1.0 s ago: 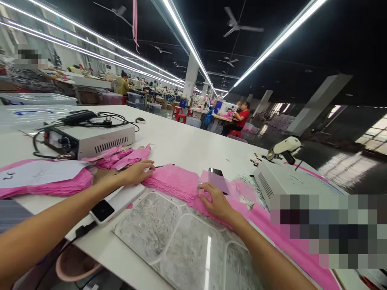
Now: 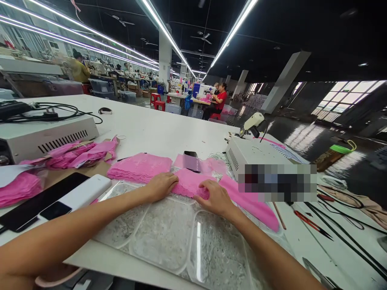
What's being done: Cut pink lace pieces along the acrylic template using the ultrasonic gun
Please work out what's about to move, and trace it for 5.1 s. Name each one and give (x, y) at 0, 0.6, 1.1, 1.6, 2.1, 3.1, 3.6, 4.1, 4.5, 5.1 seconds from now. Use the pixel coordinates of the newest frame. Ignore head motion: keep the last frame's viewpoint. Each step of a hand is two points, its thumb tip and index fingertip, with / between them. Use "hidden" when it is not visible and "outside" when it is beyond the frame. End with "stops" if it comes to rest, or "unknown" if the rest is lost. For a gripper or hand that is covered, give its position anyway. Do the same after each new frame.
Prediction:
pink lace piece: (190, 183) (191, 184) (185, 188) (173, 212) (177, 218) (175, 210) (176, 211) (165, 215) (166, 219) (160, 226)
pink lace piece: hidden hidden hidden hidden (184, 183) (183, 181) (184, 182) (185, 185) (188, 189) (195, 188)
left hand: (178, 186)/(175, 184) (173, 184)/(171, 181) (156, 185)/(162, 184) (139, 208)/(146, 210) (150, 233)/(161, 226) (148, 217)/(158, 210) (142, 207)/(144, 212) (131, 212)/(126, 219) (146, 218)/(153, 210) (184, 204)/(194, 194)
right hand: (196, 195)/(198, 190) (214, 194)/(207, 192) (211, 199)/(205, 201) (203, 232)/(195, 238) (189, 191)/(183, 190) (190, 178)/(189, 178) (196, 185)/(194, 189) (199, 185)/(197, 189) (200, 190)/(196, 192) (204, 186)/(206, 191)

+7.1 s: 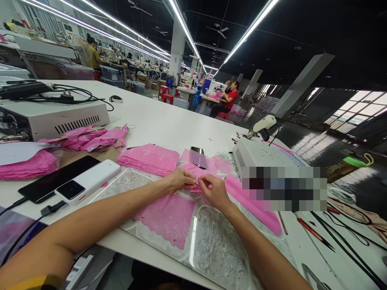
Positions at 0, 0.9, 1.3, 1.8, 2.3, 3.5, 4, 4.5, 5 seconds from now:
pink lace piece: (167, 216) (167, 216) (167, 216) (167, 216) (167, 216) (167, 216) (159, 209) (153, 209) (157, 207)
pink lace piece: (197, 177) (226, 177) (255, 195) (301, 233) (286, 216) (248, 257) (231, 249) stops
left hand: (198, 175)/(199, 176) (185, 162)/(184, 162) (211, 189)/(213, 183) (239, 227)/(235, 208) (246, 211)/(248, 205) (208, 227)/(213, 226) (170, 245)/(177, 244) (168, 247)/(174, 247) (177, 240)/(175, 245)
right hand: (200, 180)/(197, 183) (251, 168)/(251, 174) (286, 191)/(288, 199) (323, 229)/(319, 233) (319, 216)/(313, 218) (284, 274)/(279, 270) (182, 242)/(177, 247) stops

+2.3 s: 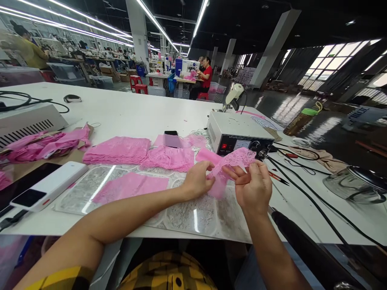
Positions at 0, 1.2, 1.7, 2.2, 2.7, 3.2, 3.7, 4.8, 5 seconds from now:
pink lace piece: (132, 188) (132, 188) (121, 192) (120, 194) (125, 192) (127, 192) (128, 197) (135, 191) (135, 190)
pink lace piece: (229, 167) (209, 208) (209, 204) stops
left hand: (211, 175)/(213, 170) (177, 197)/(183, 195) (140, 220)/(148, 217) (138, 222)/(145, 221) (150, 215)/(149, 219) (145, 211)/(148, 217) (110, 224)/(107, 238) (112, 205)/(115, 209) (102, 205)/(106, 210)
right hand: (250, 159)/(251, 163) (238, 212)/(237, 211) (152, 215)/(149, 220) (153, 214)/(150, 219) (153, 215)/(151, 220) (153, 213)/(153, 220) (153, 212)/(149, 219) (124, 206)/(122, 210) (125, 206)/(121, 210)

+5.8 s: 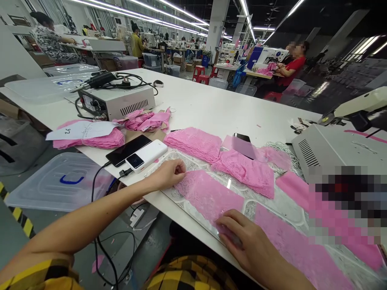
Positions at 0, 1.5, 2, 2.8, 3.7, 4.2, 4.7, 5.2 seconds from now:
plain pink mesh piece: (320, 213) (326, 197) (342, 203) (337, 204) (323, 229) (319, 257) (317, 258) (322, 262)
left hand: (184, 174)/(183, 174) (300, 193)/(300, 187) (317, 209)/(319, 201) (320, 206)/(319, 198) (299, 204)/(290, 206) (290, 257)/(281, 260) (289, 259)/(281, 263) (287, 251)/(278, 259)
right hand: (223, 230)/(215, 227) (330, 211)/(326, 215) (341, 212)/(345, 224) unknown

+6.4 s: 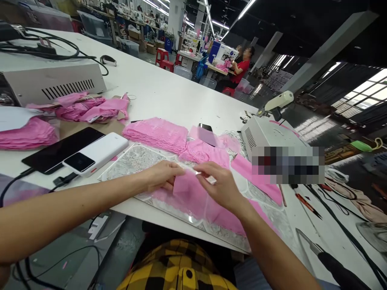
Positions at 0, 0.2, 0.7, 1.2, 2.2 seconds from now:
plain pink mesh piece: (190, 191) (188, 193) (185, 190) (179, 186) (177, 182)
left hand: (193, 170)/(184, 176) (185, 177)/(175, 177) (181, 173)/(171, 175) (174, 163)/(162, 170) (162, 171)/(163, 170)
right hand: (198, 176)/(191, 174) (219, 185)/(218, 186) (219, 183)/(217, 186) (224, 193)/(221, 189) (247, 211)/(240, 207)

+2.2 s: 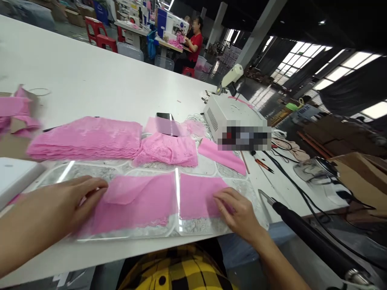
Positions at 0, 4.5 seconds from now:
plain pink mesh piece: (138, 196) (135, 182)
left hand: (106, 195)/(111, 192) (212, 208)/(222, 201)
right hand: (217, 201)/(211, 199) (238, 210)/(235, 205)

